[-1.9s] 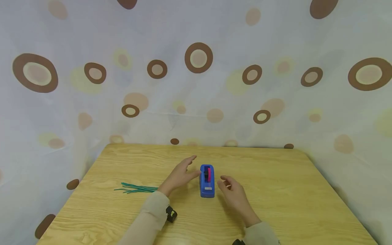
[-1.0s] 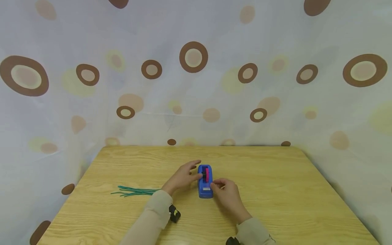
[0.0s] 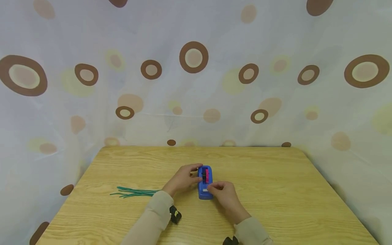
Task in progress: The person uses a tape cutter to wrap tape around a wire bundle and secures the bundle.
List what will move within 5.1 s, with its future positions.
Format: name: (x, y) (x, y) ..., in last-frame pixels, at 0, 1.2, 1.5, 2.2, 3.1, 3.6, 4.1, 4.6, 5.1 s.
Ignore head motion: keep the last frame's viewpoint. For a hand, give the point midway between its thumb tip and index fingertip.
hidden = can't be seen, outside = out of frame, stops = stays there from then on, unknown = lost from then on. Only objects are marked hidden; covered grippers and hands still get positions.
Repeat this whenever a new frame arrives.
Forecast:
clear tape strip: (208, 186) (208, 186) (208, 187) (208, 190) (209, 193) (208, 197) stops
right hand: (212, 185) (213, 186) (212, 187) (213, 192) (213, 199) (213, 204) (213, 210) stops

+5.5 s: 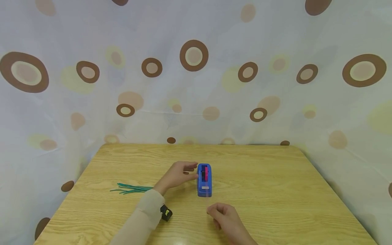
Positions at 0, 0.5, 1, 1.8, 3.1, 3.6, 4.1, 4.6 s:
left hand: (202, 167) (196, 167) (188, 166) (171, 168) (151, 177) (150, 181) (147, 184) (146, 185)

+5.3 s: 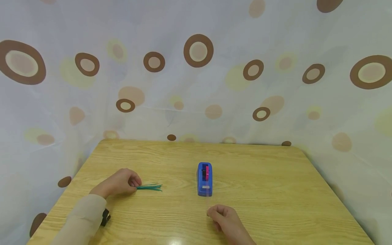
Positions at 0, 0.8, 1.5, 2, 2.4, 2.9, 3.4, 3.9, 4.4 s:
green wire bundle: (138, 187) (138, 186) (137, 183) (137, 183) (136, 181) (137, 179) (142, 181) (149, 184) (156, 189)
left hand: (145, 185) (144, 185) (144, 184) (146, 183) (145, 180) (146, 178) (150, 178) (155, 181) (163, 187)

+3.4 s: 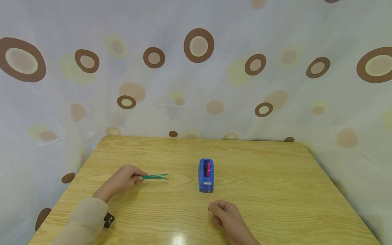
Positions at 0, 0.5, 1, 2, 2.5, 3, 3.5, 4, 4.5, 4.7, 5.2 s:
green wire bundle: (143, 178) (150, 180) (158, 186) (176, 191) (183, 193) (190, 196) (196, 197) (201, 200) (204, 201) stops
left hand: (152, 175) (157, 178) (164, 184) (182, 189) (188, 191) (194, 193) (200, 194) (205, 196) (207, 199) stops

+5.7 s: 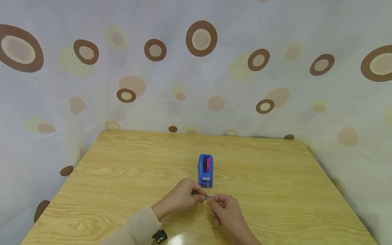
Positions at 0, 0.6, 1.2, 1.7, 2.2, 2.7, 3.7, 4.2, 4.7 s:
right hand: (211, 197) (210, 198) (210, 199) (211, 199) (210, 199) (211, 202) (215, 191) (216, 182) (216, 180)

